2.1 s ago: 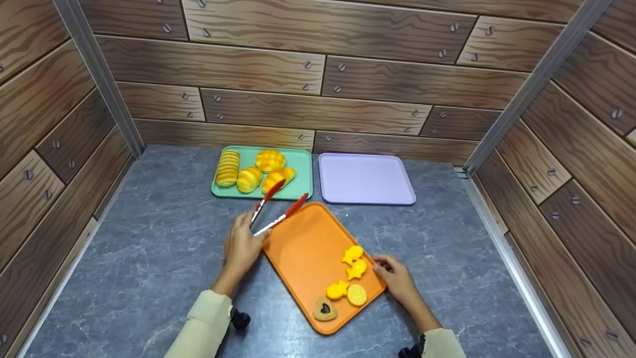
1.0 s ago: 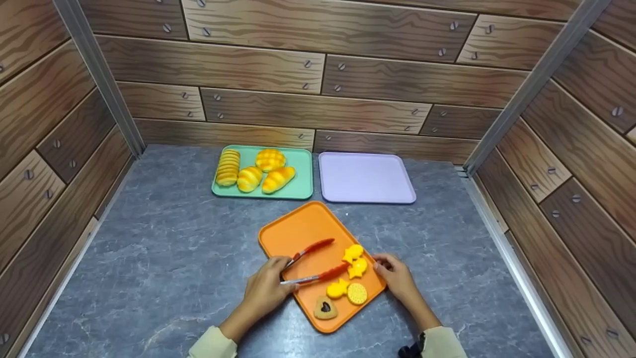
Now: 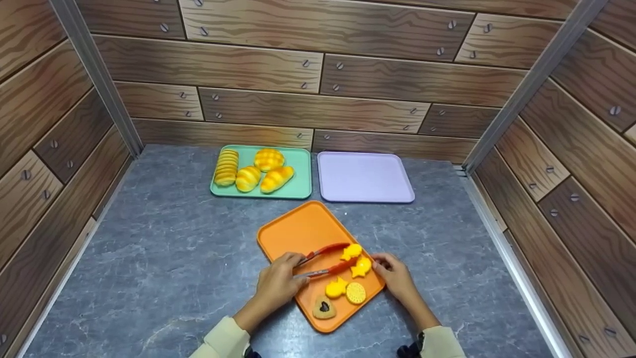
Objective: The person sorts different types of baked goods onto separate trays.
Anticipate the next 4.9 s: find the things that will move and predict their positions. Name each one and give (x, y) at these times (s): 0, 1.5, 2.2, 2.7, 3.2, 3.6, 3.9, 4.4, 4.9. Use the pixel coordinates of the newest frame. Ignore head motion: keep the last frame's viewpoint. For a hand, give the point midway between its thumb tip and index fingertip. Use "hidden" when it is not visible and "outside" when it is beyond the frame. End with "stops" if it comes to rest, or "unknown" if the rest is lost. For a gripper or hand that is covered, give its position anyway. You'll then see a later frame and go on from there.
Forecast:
red-tipped metal tongs: (324, 263) (315, 209) (318, 196) (318, 196) (316, 213) (317, 231) (319, 247) (332, 269) (338, 271)
yellow fish-shaped biscuit: (352, 252) (335, 197) (334, 186) stops
left hand: (317, 269) (311, 222) (315, 208) (315, 210) (312, 227) (313, 242) (314, 256) (324, 276) (331, 278)

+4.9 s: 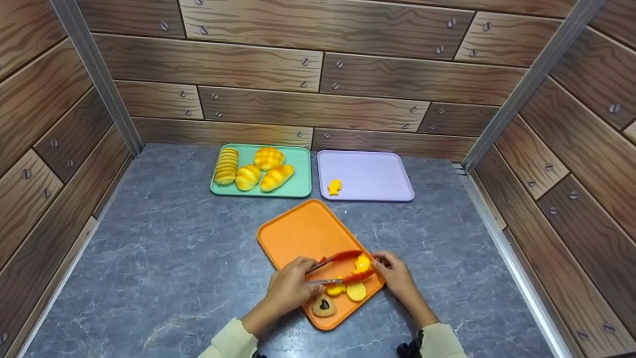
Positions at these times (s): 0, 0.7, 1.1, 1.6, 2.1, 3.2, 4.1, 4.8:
red-tipped metal tongs: (338, 270) (332, 262) (330, 262) (327, 254) (324, 229) (333, 197) (333, 198) (326, 218)
yellow fish-shaped biscuit: (362, 265) (356, 255) (354, 255) (350, 246) (345, 219) (348, 189) stops
left hand: (331, 276) (324, 269) (322, 269) (319, 262) (319, 239) (330, 209) (329, 209) (323, 229)

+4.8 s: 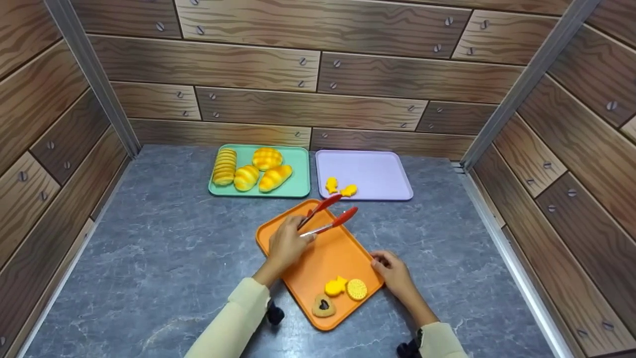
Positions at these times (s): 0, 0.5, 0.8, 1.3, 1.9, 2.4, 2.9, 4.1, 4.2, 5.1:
red-tipped metal tongs: (325, 218) (325, 239) (321, 251) (315, 273) (307, 288) (306, 284) (306, 275) (312, 238) (314, 232) (326, 195)
yellow fish-shaped biscuit: (335, 286) (335, 286) (335, 286) (335, 286) (335, 284) (334, 277) (333, 268) (337, 227) (338, 222) (343, 184)
brown cookie with chocolate heart: (324, 306) (324, 306) (324, 306) (324, 306) (324, 306) (324, 302) (320, 291) stops
left hand: (322, 229) (319, 249) (314, 260) (307, 281) (301, 295) (298, 290) (299, 283) (307, 247) (309, 243) (323, 207)

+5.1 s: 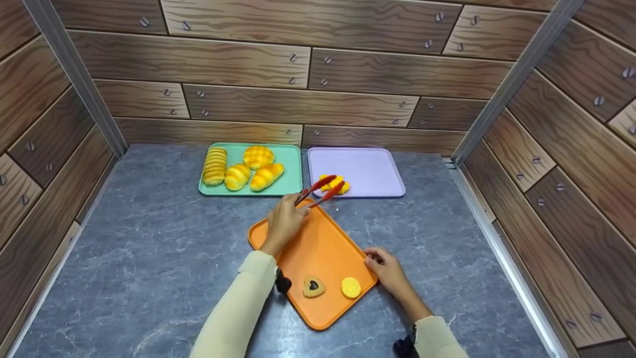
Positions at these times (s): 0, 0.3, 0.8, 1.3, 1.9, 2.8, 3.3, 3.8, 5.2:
red-tipped metal tongs: (319, 193) (323, 185) (327, 181) (329, 182) (324, 199) (324, 243) (319, 274) (317, 286) (322, 279)
left hand: (316, 205) (320, 198) (323, 194) (325, 194) (322, 210) (316, 251) (312, 277) (309, 289) (315, 281)

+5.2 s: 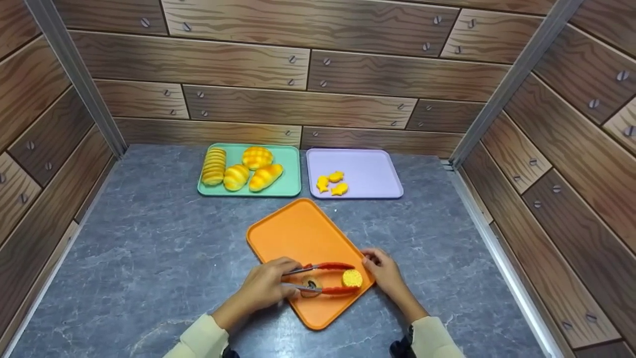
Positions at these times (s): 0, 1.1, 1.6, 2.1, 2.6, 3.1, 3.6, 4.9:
red-tipped metal tongs: (320, 279) (329, 224) (336, 203) (343, 194) (345, 191) (342, 195) (341, 213) (305, 259)
round yellow biscuit: (352, 278) (353, 215) (356, 196) (360, 185) stops
left hand: (313, 281) (324, 233) (331, 215) (339, 206) (341, 203) (337, 207) (334, 221) (297, 266)

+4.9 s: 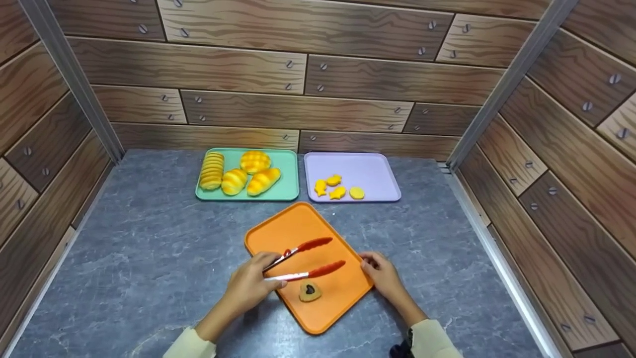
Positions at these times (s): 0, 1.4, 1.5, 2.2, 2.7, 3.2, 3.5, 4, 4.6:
red-tipped metal tongs: (303, 263) (280, 294) (280, 294) (282, 287) (290, 268) (298, 237) (300, 220) (306, 194) (309, 180)
brown cookie with chocolate heart: (310, 291) (310, 290) (310, 289) (312, 280) (318, 259) (322, 229) (322, 210) (323, 183) (320, 170)
left hand: (295, 270) (271, 301) (271, 301) (273, 294) (283, 275) (293, 247) (297, 230) (304, 206) (309, 193)

